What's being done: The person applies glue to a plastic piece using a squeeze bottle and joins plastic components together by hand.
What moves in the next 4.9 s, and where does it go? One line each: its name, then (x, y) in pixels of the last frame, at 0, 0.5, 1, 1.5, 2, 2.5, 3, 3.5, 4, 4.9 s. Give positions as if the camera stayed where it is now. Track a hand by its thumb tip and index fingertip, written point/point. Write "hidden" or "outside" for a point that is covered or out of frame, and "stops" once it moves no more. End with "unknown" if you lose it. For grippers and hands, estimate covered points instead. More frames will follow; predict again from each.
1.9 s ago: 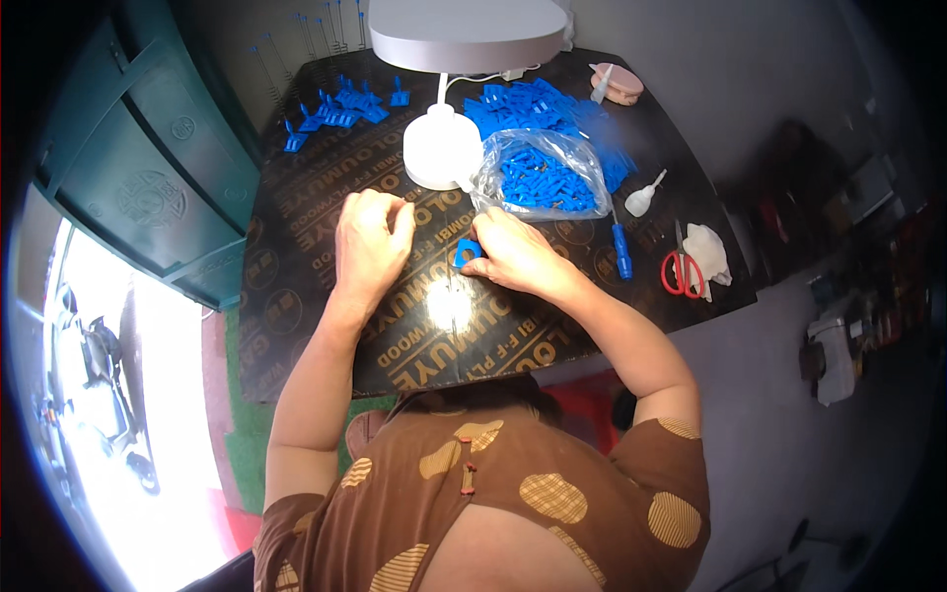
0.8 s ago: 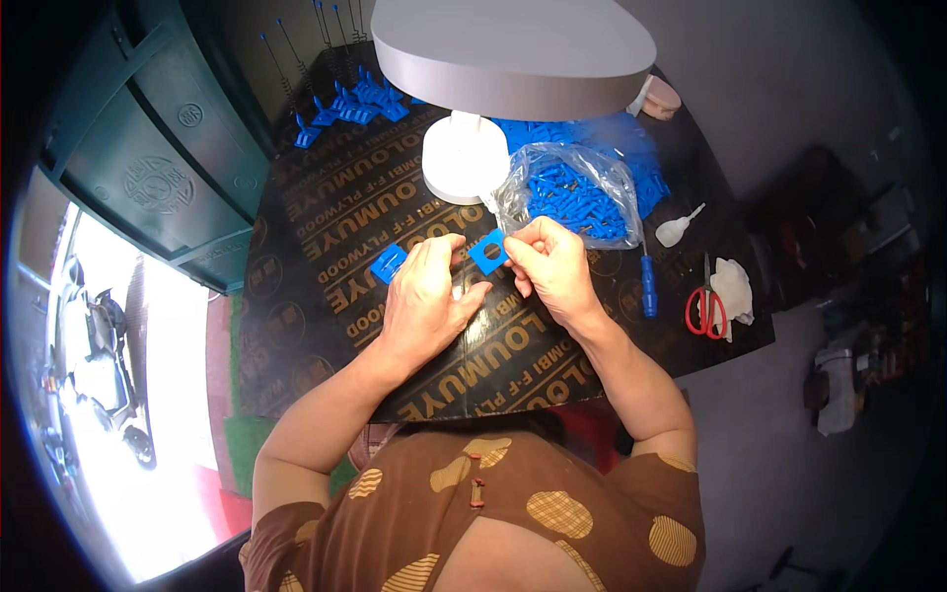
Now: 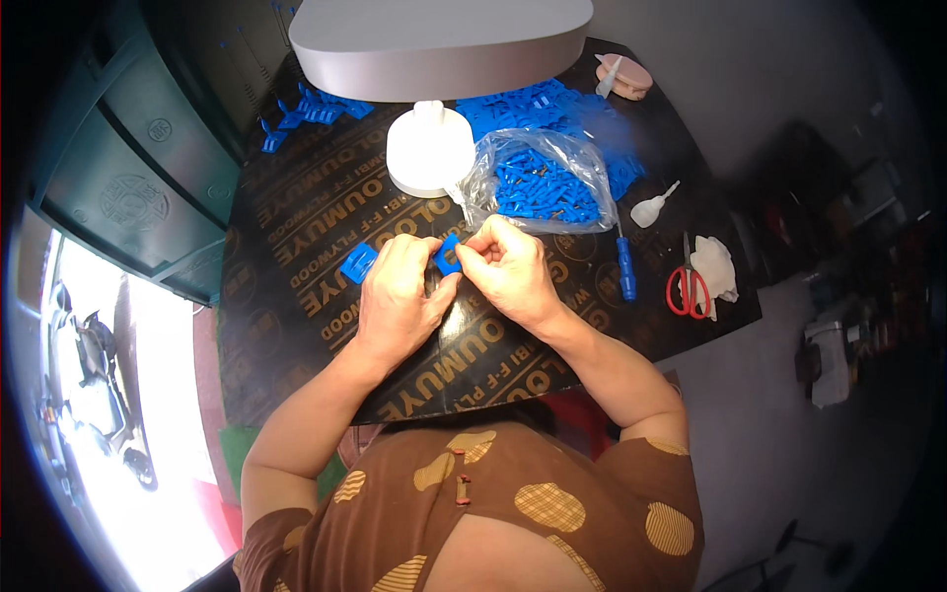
blue plastic plate with round hole: (450, 256) (435, 246) (434, 239) (427, 298) (404, 309) (414, 313) (422, 316) (430, 320) stops
white glue squeeze bottle: (648, 210) (648, 210) (645, 205) (634, 219) (520, 304) (526, 303) (533, 310) (544, 319) stops
left hand: (451, 279)/(438, 249) (440, 267)/(433, 251) (426, 248)/(439, 244) (396, 305)/(430, 295) (372, 320)/(423, 308) (379, 319)/(432, 315) unknown
right hand: (459, 249)/(470, 254) (596, 219)/(589, 222) (640, 211)/(650, 202) (626, 228)/(629, 218) (522, 321)/(520, 300) (534, 313)/(526, 293) (543, 321)/(529, 294) (546, 329)/(542, 301) stops

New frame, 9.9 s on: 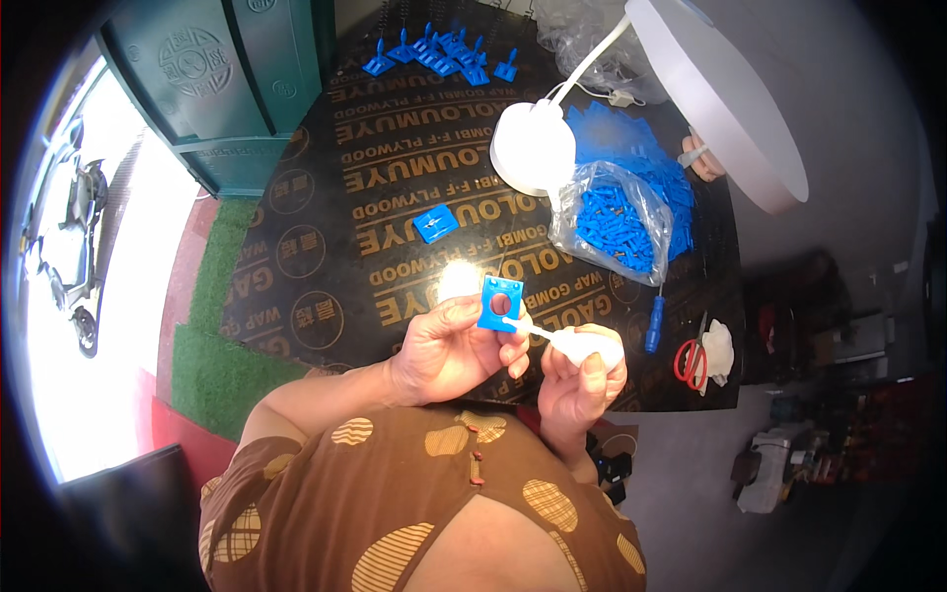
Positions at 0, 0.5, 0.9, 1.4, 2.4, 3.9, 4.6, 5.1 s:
right hand: (594, 359)/(582, 330) (581, 362)/(577, 335) (570, 365)/(573, 338) (576, 364)/(576, 338) (570, 366)/(575, 336) (588, 369)/(588, 343) (591, 367)/(588, 340) (573, 368)/(580, 331)

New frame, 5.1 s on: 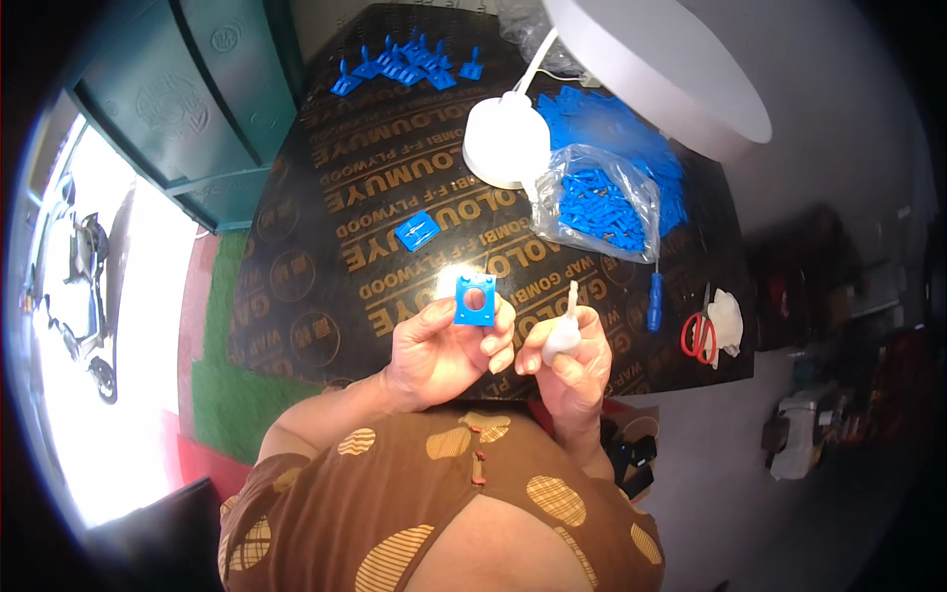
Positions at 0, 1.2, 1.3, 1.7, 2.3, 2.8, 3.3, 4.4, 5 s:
blue plastic plate with round hole: (475, 299) (461, 296) (458, 298) (425, 297) (380, 291) (366, 295) (362, 291) (449, 298) (482, 317)
blue ribbed plastic piece: (417, 231) (417, 231) (417, 231) (417, 231) (417, 231) (412, 232) (416, 219) (470, 305) (486, 323)
white glue squeeze bottle: (562, 333) (690, 260) (694, 262) (688, 261) (696, 268) stops
left hand: (442, 300)/(491, 309) (426, 295)/(477, 302) (424, 298)/(475, 304) (394, 303)/(445, 300) (353, 300)/(402, 292) (340, 303)/(389, 293) (334, 302)/(388, 289) (443, 331)/(442, 295) (469, 347)/(477, 308)
right hand: (566, 356)/(569, 318) (684, 259)/(692, 261) (686, 260)/(694, 263) (681, 260)/(689, 262) (662, 273)/(667, 263) (430, 232)/(417, 209) (433, 228)/(431, 208) (478, 319)/(465, 287) (493, 337)/(484, 296)

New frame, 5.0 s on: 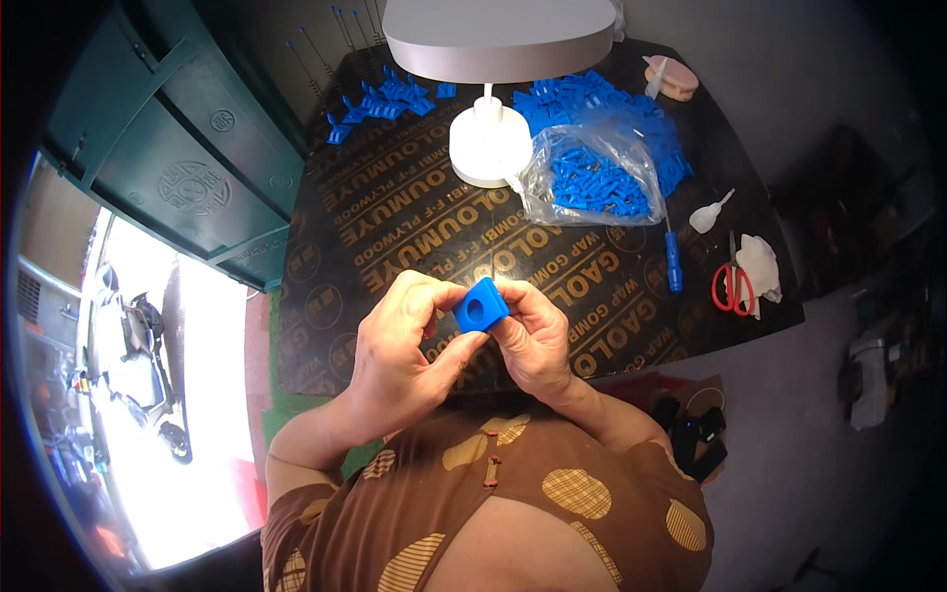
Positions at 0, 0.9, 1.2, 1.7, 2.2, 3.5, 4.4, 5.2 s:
blue plastic plate with round hole: (479, 306) (488, 313) (491, 314) (492, 315) (495, 319) (498, 324) (497, 312) (494, 314)
blue ribbed plastic piece: (481, 311) (490, 315) (491, 316) (493, 316) (493, 320) (495, 325) (495, 313) (492, 315)
left hand: (472, 337)/(466, 298) (479, 346)/(476, 300) (482, 349)/(476, 301) (481, 349)/(478, 303) (483, 354)/(478, 308) (488, 358)/(481, 311) (491, 346)/(479, 306) (491, 337)/(478, 310)

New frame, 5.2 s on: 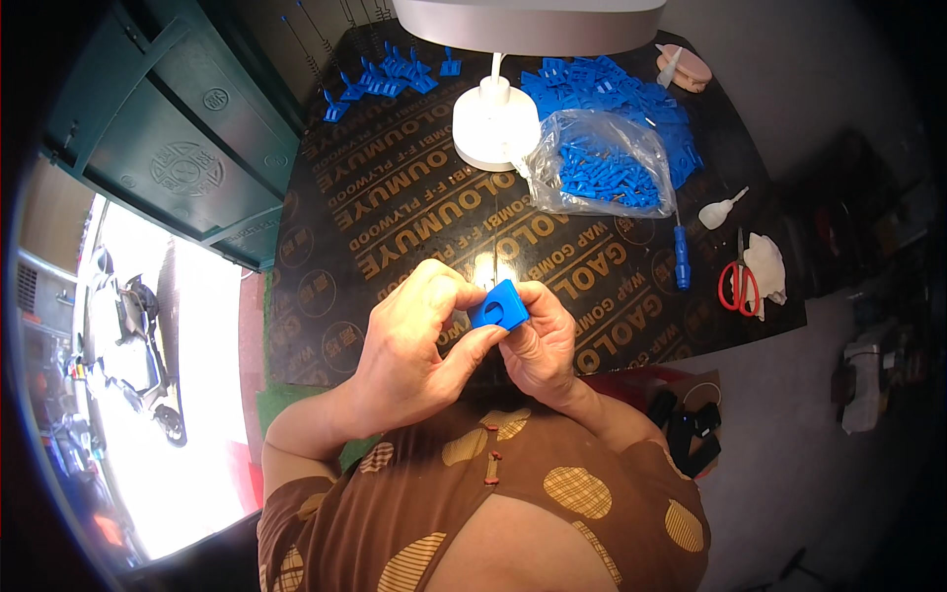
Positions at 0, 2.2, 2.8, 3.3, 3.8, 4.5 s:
blue plastic plate with round hole: (499, 308) (494, 213) stops
blue ribbed plastic piece: (497, 311) (494, 215) stops
left hand: (494, 332)/(482, 304) (494, 255)/(475, 228) (485, 251)/(475, 230) (485, 248)/(479, 215) (477, 244)/(471, 207) (479, 246)/(473, 203)
right hand: (515, 332)/(499, 292) (509, 220)/(489, 213) (501, 227)/(486, 218) (497, 237)/(484, 217) (511, 233)/(486, 218) (507, 228)/(489, 207)

